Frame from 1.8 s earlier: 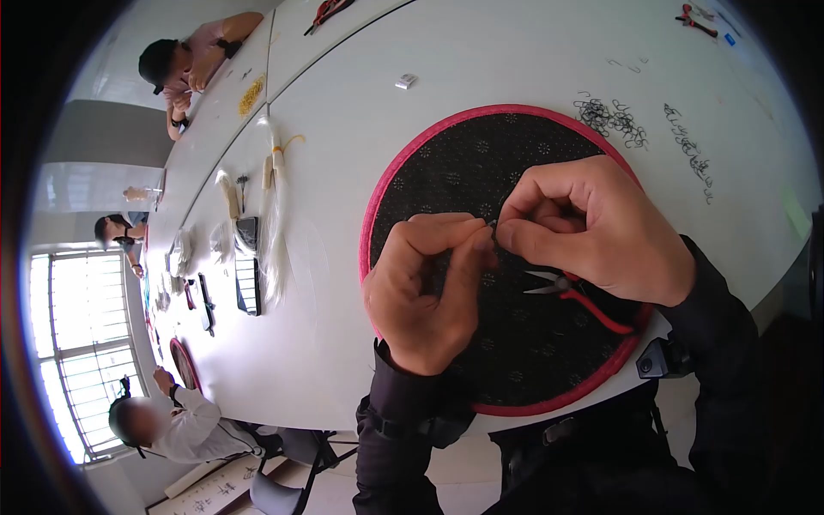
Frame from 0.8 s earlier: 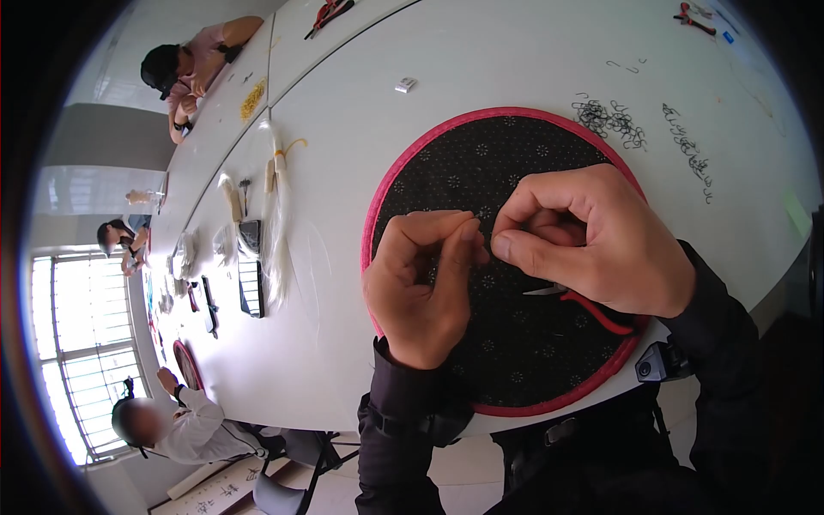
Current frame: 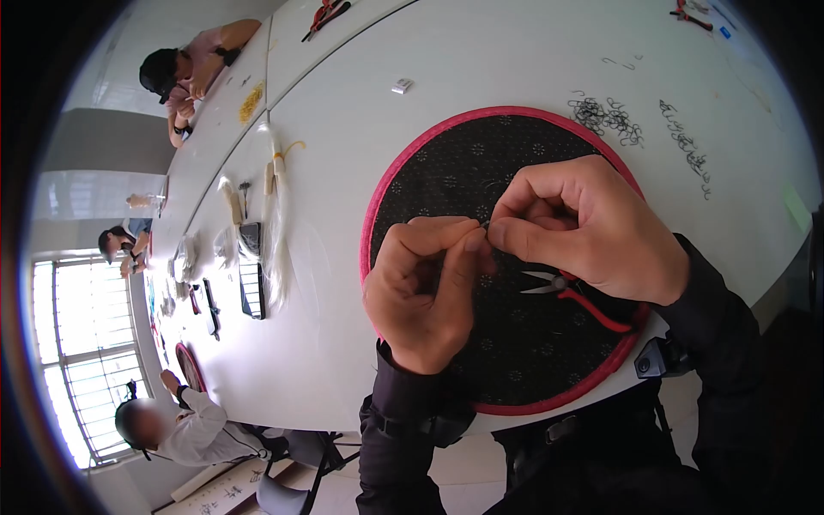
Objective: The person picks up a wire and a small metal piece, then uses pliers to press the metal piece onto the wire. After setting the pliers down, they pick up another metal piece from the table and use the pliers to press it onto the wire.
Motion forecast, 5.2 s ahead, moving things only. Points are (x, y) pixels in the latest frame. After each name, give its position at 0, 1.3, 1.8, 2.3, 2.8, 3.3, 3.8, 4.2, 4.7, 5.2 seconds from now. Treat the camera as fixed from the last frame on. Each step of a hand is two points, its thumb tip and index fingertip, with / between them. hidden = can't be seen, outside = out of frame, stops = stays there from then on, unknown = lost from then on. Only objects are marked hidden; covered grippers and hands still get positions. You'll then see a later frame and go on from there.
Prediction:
red and black pliers: (570, 286) (570, 286) (570, 286) (570, 286) (566, 293) (533, 247) (527, 255) (524, 259) (523, 260) (697, 161)
clear fishing line: (487, 228) (448, 246) (441, 215) (396, 200) (415, 206) (461, 224) (459, 223) (459, 226) (459, 226) (493, 172)
left hand: (475, 240)/(466, 235) (398, 201)/(410, 203) (315, 210)/(334, 210) (334, 209)/(353, 209) (372, 206)/(391, 207) (430, 225)/(438, 225) (438, 222)/(443, 224) (435, 222)/(445, 225) (438, 222)/(447, 225) (405, 215)/(420, 218)
right hand: (503, 234)/(509, 243) (493, 273)/(504, 275) (652, 314)/(642, 312) (689, 150)/(675, 157) (597, 317)/(593, 261) (539, 263)/(550, 226) (535, 263)/(550, 246) (530, 269)/(550, 253) (528, 270)/(551, 257) (708, 158)/(698, 177)

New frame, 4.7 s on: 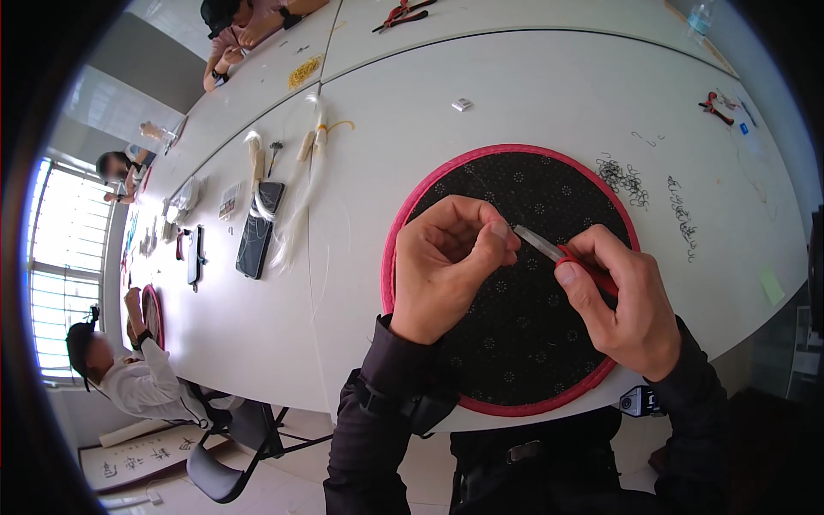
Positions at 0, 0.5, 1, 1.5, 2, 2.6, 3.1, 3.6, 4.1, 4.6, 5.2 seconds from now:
red and black pliers: (566, 257) (691, 219) (788, 232) hidden hidden (635, 225) (555, 214) (587, 178) (568, 210) (567, 207) (561, 214)
clear fishing line: (512, 227) (545, 194) (551, 194) (551, 195) (549, 201) (531, 240) (526, 243) (531, 226) (540, 227) (544, 232) (543, 239)
small metal fishhook: hidden hidden hidden hidden hidden hidden hidden (527, 224) (537, 228) (543, 233) (544, 241)
left hand: (498, 219)/(501, 224) (468, 207)/(478, 213) (461, 202)/(472, 211) (457, 201)/(468, 213) (462, 205)/(470, 215) (517, 238)/(516, 237) (513, 238)/(508, 233) (511, 227)/(512, 220) (523, 243)/(525, 226) (526, 243)/(529, 229) (537, 253)/(531, 228)
right hand: (560, 272)/(574, 269) (699, 221)/(688, 236) (789, 229)/(779, 241) (807, 249)/(802, 246) unknown

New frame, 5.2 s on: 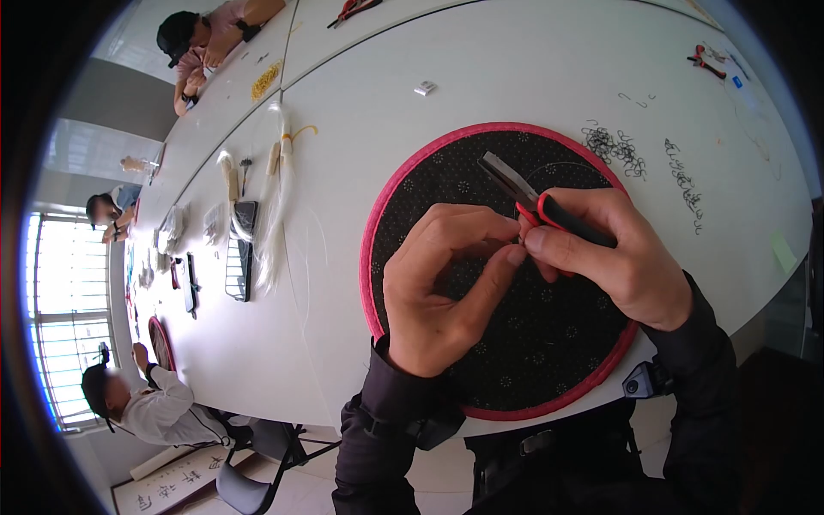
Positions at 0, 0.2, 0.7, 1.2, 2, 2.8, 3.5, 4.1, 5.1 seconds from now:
red and black pliers: (536, 209) (536, 213) (538, 215) (539, 211) (533, 220) (522, 231) (519, 235) (522, 238) (544, 203)
clear fishing line: (520, 238) (523, 241) (527, 244) (523, 243) (457, 213) (459, 210) (457, 213) (457, 213) (516, 233)
small metal fishhook: (521, 239) (524, 243) (523, 242) (523, 242) (455, 210) (459, 210) (457, 213) (455, 214) (516, 231)
left hand: (515, 254)/(504, 228) (513, 257)/(510, 233) (510, 260)/(508, 244) (507, 256)/(502, 241) (438, 216)/(436, 212) (445, 217)/(443, 213) (444, 218)/(446, 214) (438, 217)/(444, 214) (502, 248)/(499, 231)
right hand: (534, 236)/(530, 246) (536, 246)/(526, 236) (539, 254)/(532, 228) (538, 247)/(532, 239) (530, 228)/(539, 266) (518, 240)/(528, 276) (514, 247)/(528, 278) (517, 252)/(533, 284) (533, 232)/(530, 247)

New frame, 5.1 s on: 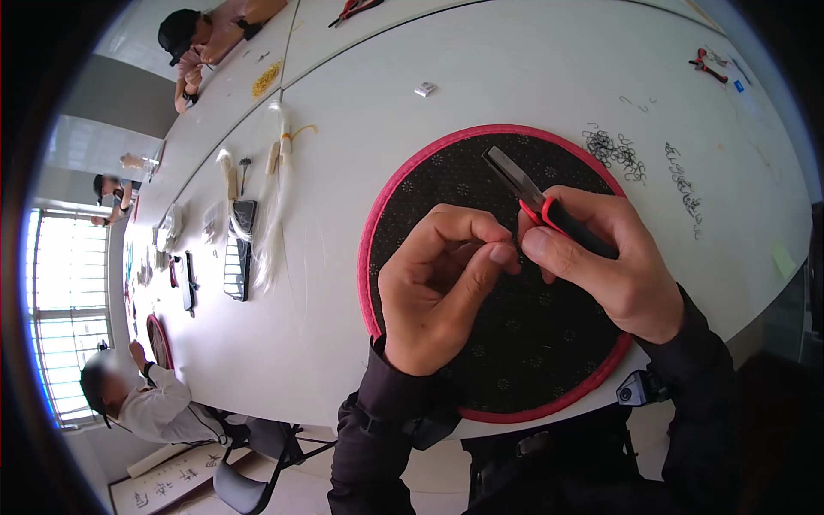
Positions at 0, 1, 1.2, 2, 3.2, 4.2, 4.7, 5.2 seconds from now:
red and black pliers: (543, 209) (536, 212) (534, 218) (531, 221) (531, 213) (522, 237) (524, 216) (542, 209)
clear fishing line: (515, 238) (516, 246) (513, 247) (511, 244) (514, 243) (455, 216) (462, 223) (509, 236)
small metal fishhook: (515, 236) (517, 246) (514, 247) (512, 243) (515, 242) (455, 215) (462, 222) (512, 236)
left hand: (500, 252)/(498, 236) (502, 258)/(496, 243) (500, 257)/(495, 242) (495, 257)/(491, 238) (496, 252)/(494, 237) (440, 221)/(440, 215) (447, 222)/(448, 219) (500, 248)/(490, 229)
right hand: (531, 237)/(528, 252) (528, 246)/(535, 248) (529, 248)/(531, 242) (527, 248)/(529, 231) (529, 238)/(532, 239) (515, 257)/(529, 272) (515, 244)/(528, 255) (529, 240)/(525, 236)

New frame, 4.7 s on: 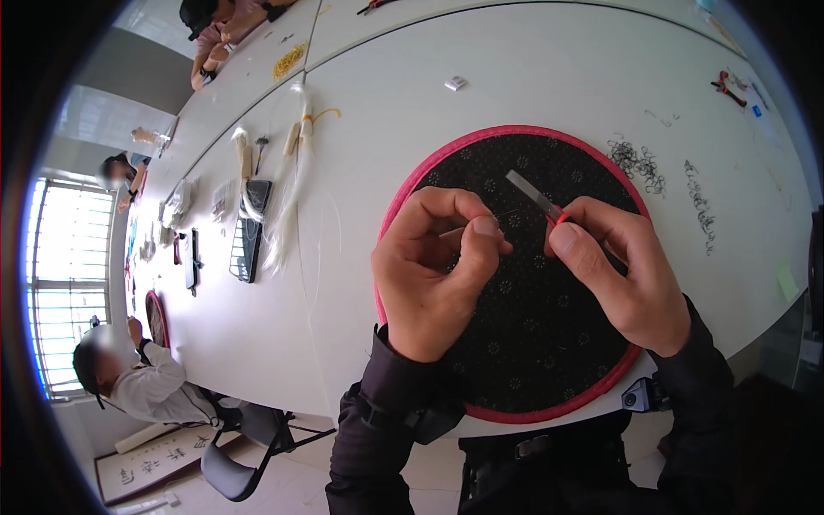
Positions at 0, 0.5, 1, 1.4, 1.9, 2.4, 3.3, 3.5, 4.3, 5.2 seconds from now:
red and black pliers: (559, 216) (578, 210) (572, 213) (566, 216) (561, 228) (563, 223) (553, 234) (565, 231) (580, 206) (550, 239)
clear fishing line: (498, 218) (543, 235) (540, 240) (539, 246) (539, 246) (541, 239) (542, 247) (543, 246) (528, 236) (488, 213)
small metal fishhook: (498, 216) (545, 235) (543, 241) (543, 245) (542, 246) (544, 240) (543, 247) (546, 245) (529, 235) (489, 211)
left hand: (485, 215)/(484, 212) (533, 246)/(524, 225) (526, 252)/(523, 235) (523, 257)/(520, 238) (520, 260)/(520, 244) (524, 253)/(521, 238) (525, 266)/(528, 247) (531, 257)/(528, 230) (512, 237)/(509, 226) (473, 221)/(471, 212)
right hand: (550, 243)/(558, 255) (565, 240)/(559, 236) (561, 241)/(562, 242) (559, 248)/(562, 244) (561, 251)/(559, 233) (563, 249)/(562, 234) (563, 258)/(560, 228) (567, 251)/(562, 227) (571, 235)/(567, 225) (542, 264)/(556, 275)

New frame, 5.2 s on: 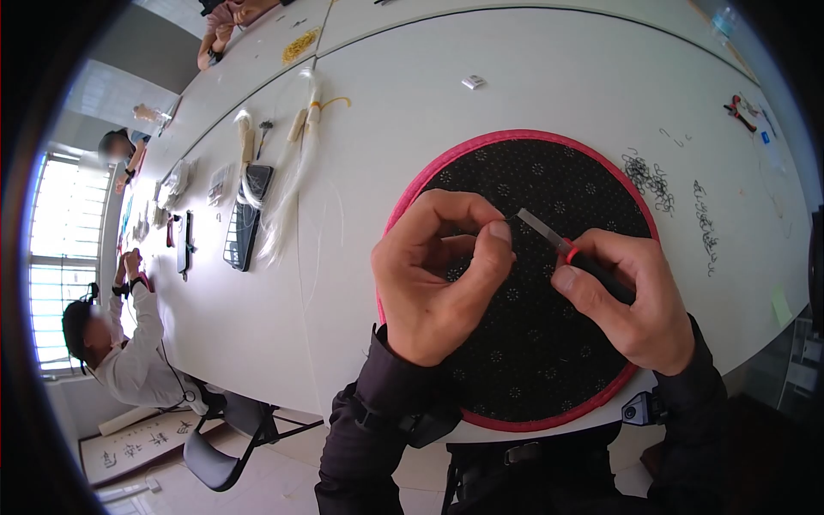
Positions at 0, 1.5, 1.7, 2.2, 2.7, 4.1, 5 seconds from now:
red and black pliers: (568, 251) (601, 232) (602, 244) (599, 256) (599, 262) (603, 236) (602, 246)
clear fishing line: (509, 220) (558, 255) (560, 257) (565, 268) stops
small metal fishhook: (510, 218) (564, 255) (564, 258) (567, 268) stops
left hand: (494, 227)/(491, 217) (547, 265)/(543, 246) (542, 267)/(539, 252) (547, 280)/(547, 261) (550, 282)/(550, 264) (542, 275)/(548, 261) (545, 282)/(544, 267)
right hand: (559, 277)/(569, 287) (579, 258)/(582, 251) (578, 263)/(583, 249) (578, 266)/(582, 242) (577, 271)/(582, 250) (588, 263)/(583, 267) (583, 273)/(586, 271)

